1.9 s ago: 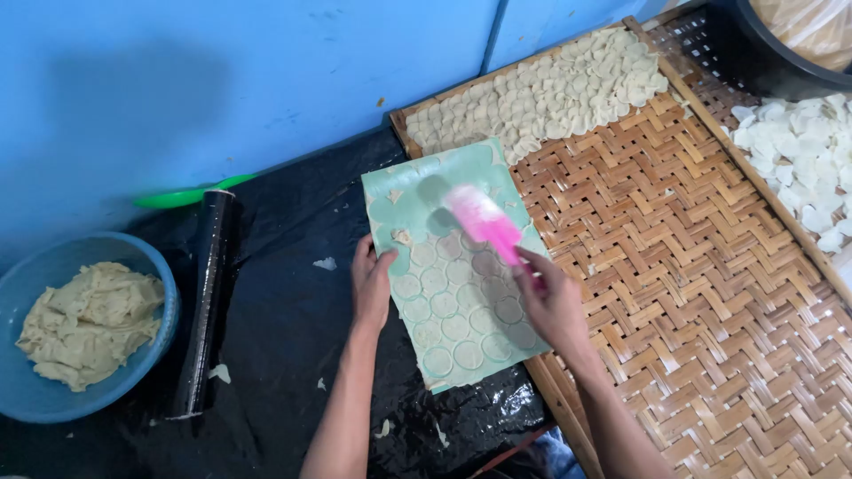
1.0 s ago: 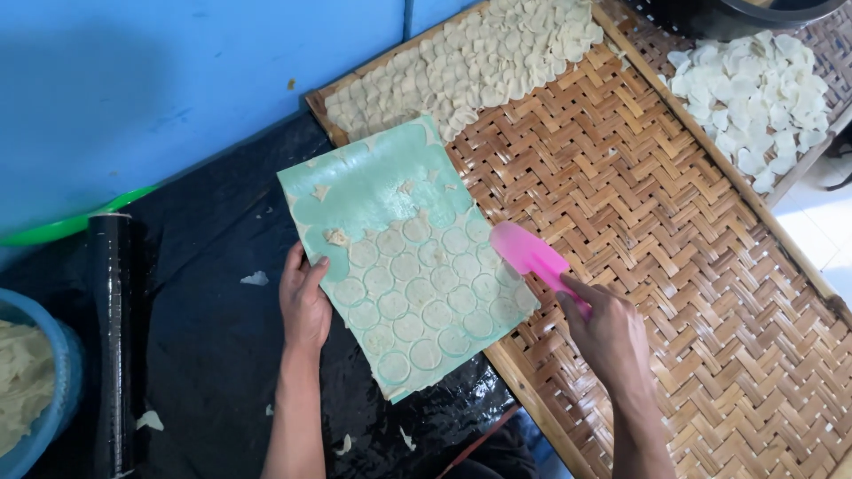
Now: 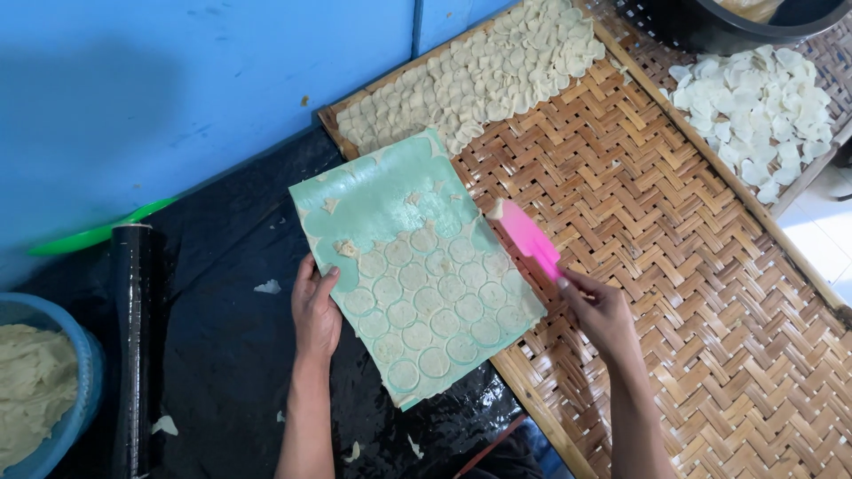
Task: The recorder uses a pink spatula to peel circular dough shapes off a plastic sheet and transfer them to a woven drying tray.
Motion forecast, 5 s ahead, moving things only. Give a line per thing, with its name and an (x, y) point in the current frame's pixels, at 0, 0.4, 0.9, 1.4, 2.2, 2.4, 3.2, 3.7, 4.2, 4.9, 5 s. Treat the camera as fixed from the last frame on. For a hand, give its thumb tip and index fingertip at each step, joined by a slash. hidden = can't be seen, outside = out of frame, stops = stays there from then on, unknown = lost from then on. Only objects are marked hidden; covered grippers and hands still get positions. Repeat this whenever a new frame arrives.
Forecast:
pink spatula: (528, 238) (537, 153) (528, 148) (480, 244) (475, 225) (473, 244) (460, 253) (515, 176) (505, 157) (446, 249) (444, 248)
dough circle: (497, 210) (504, 127) hidden hidden hidden hidden hidden hidden hidden hidden hidden
dough circle: hidden hidden hidden (423, 242) (423, 244) (421, 242) (414, 245) (480, 152) (473, 138) hidden hidden
right hand: (561, 285)/(559, 272) (556, 194)/(559, 178) (547, 179)/(551, 168) (517, 282)/(516, 259) (503, 267)/(504, 246) (507, 282)/(508, 262) (505, 289)/(498, 272) (534, 215)/(539, 200) (532, 202)/(529, 179) (487, 284)/(481, 262) (486, 284)/(478, 262)

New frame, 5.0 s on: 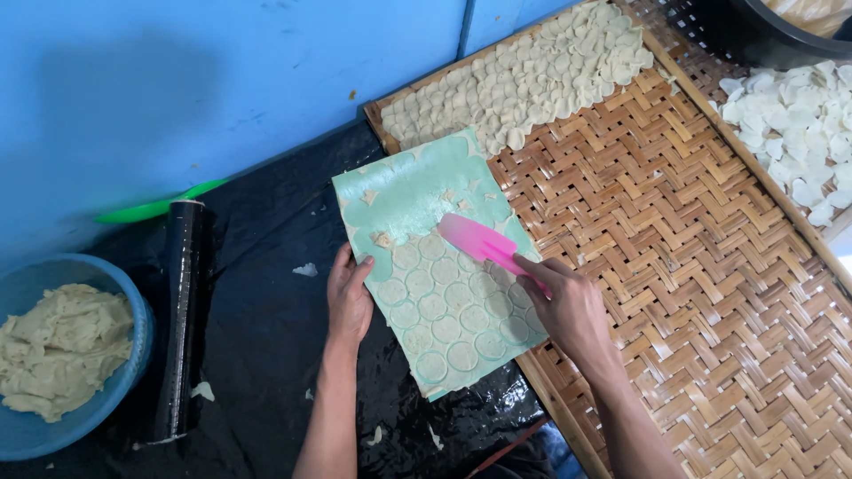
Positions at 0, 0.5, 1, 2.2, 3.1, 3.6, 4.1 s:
pink spatula: (482, 243) (477, 242) (507, 228) (479, 252) (560, 182) (567, 153) (520, 229)
dough circle: hidden hidden (433, 245) (435, 245) (528, 154) (519, 138) hidden
right hand: (522, 282)/(515, 260) (517, 278)/(510, 258) (538, 272)/(539, 252) (512, 286)/(514, 268) (576, 228)/(580, 214) (581, 199)/(586, 176) (561, 271)/(560, 250)

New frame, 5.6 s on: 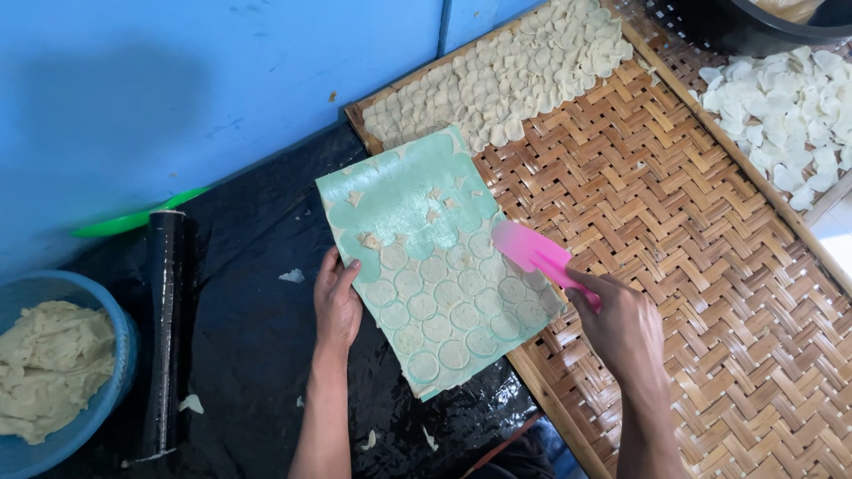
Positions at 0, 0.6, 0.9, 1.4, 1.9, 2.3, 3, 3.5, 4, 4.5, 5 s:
pink spatula: (535, 253) (532, 250) (526, 253) (533, 230) (562, 142) (566, 132) (540, 247) (552, 238) (539, 229) (525, 220) (528, 208)
green plastic sheet: (435, 259) (435, 260) (436, 260) (436, 259) (439, 257) (440, 257) (447, 262) (413, 242) stops
dough circle: (482, 245) (480, 244) (482, 246) (495, 211) (531, 115) (531, 115) hidden hidden hidden hidden hidden
left hand: (357, 263)/(354, 241) (355, 263)/(352, 239) (356, 262)/(354, 241) (356, 262)/(353, 239) (358, 259)/(355, 237) (358, 260)/(355, 238) (369, 261)/(375, 244) (361, 272)/(363, 256) (372, 296)/(377, 293) stops
right hand: (570, 293)/(571, 273) (570, 288)/(568, 268) (564, 291)/(565, 271) (568, 278)/(560, 260) (576, 181)/(579, 169) (585, 182)/(584, 155) (565, 300)/(571, 276) (576, 295)/(585, 272) (564, 279)/(567, 258) (550, 257)/(552, 238) (554, 246)/(555, 227)

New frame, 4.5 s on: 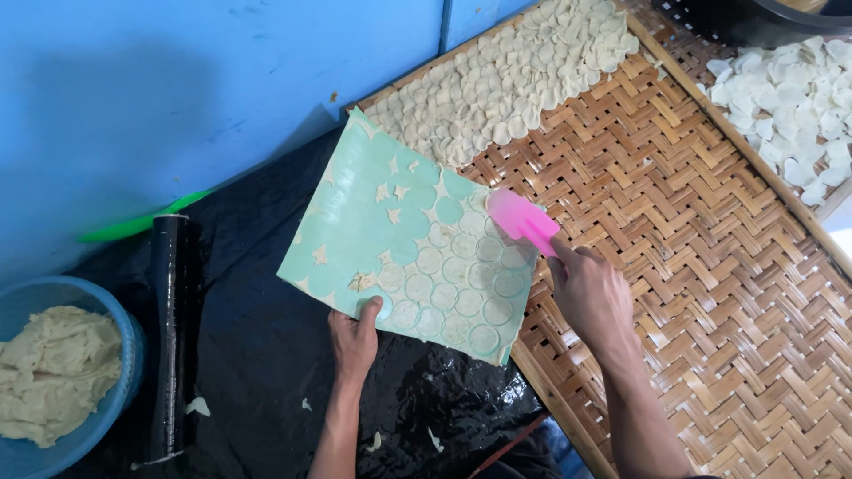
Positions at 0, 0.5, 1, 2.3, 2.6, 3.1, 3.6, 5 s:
pink spatula: (527, 222) (530, 210) (524, 207) (578, 127) (583, 123) (535, 221) (540, 207) (471, 220)
green plastic sheet: (415, 247) (417, 246) (417, 247) (425, 245) (422, 246) (404, 232) (405, 234) (406, 240)
right hand: (553, 259)/(555, 240) (556, 249)/(558, 230) (555, 244)/(554, 224) (585, 170)/(594, 151) (600, 179)/(603, 153) (562, 267)/(561, 244) (561, 242)/(564, 224) (524, 259)/(511, 239)

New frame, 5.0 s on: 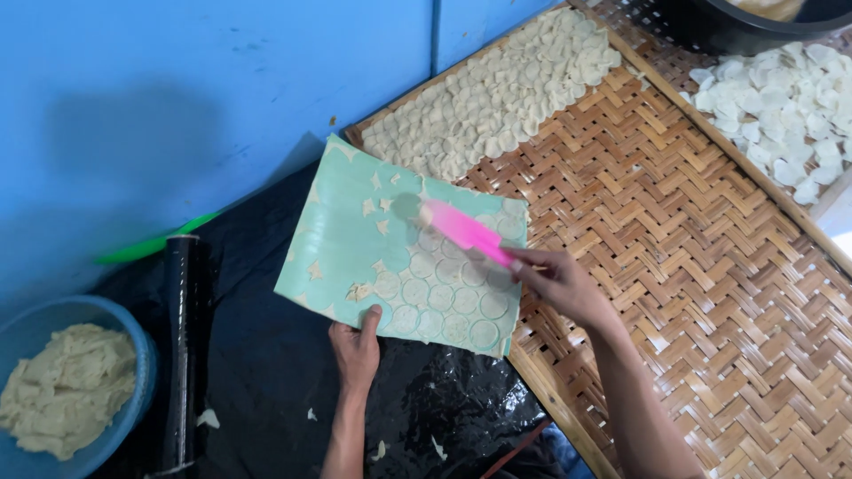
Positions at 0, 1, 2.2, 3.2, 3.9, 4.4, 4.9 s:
pink spatula: (467, 232) (409, 270) (618, 113) (636, 92) (481, 240) (479, 233) (475, 235)
dough circle: (425, 213) (365, 271) hidden hidden hidden hidden hidden
right hand: (520, 267)/(507, 248) (464, 300)/(451, 279) (627, 152)/(635, 137) (654, 143)/(655, 112) (518, 274)/(514, 253) (515, 269)/(510, 246) (507, 267)/(504, 247)

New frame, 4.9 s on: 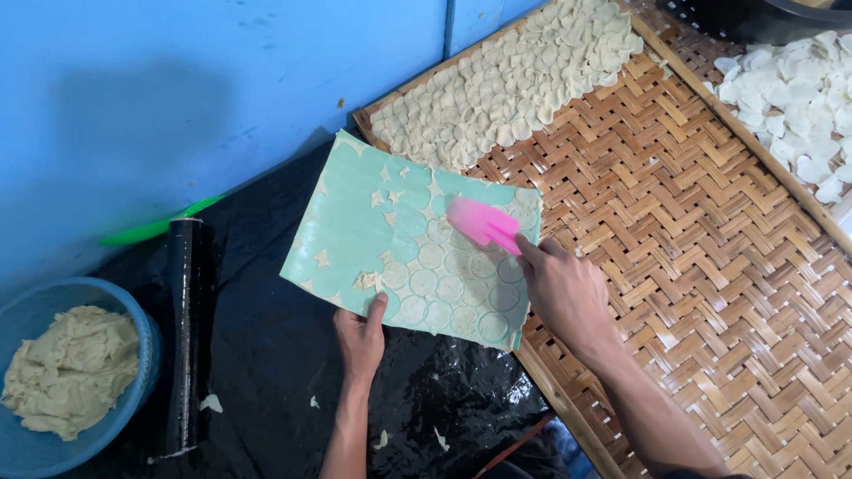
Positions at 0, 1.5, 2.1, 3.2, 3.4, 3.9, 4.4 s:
pink spatula: (487, 225) (486, 206) (485, 202) (481, 224) (481, 227) (511, 206) (543, 159)
dough circle: hidden hidden (439, 232) (441, 227) (442, 229) (470, 192) (509, 136)
right hand: (519, 258)/(517, 238) (522, 243)/(519, 220) (515, 235)/(516, 216) (522, 251)/(521, 233) (524, 251)/(519, 236) (555, 243)/(545, 225) (566, 193)/(571, 180)

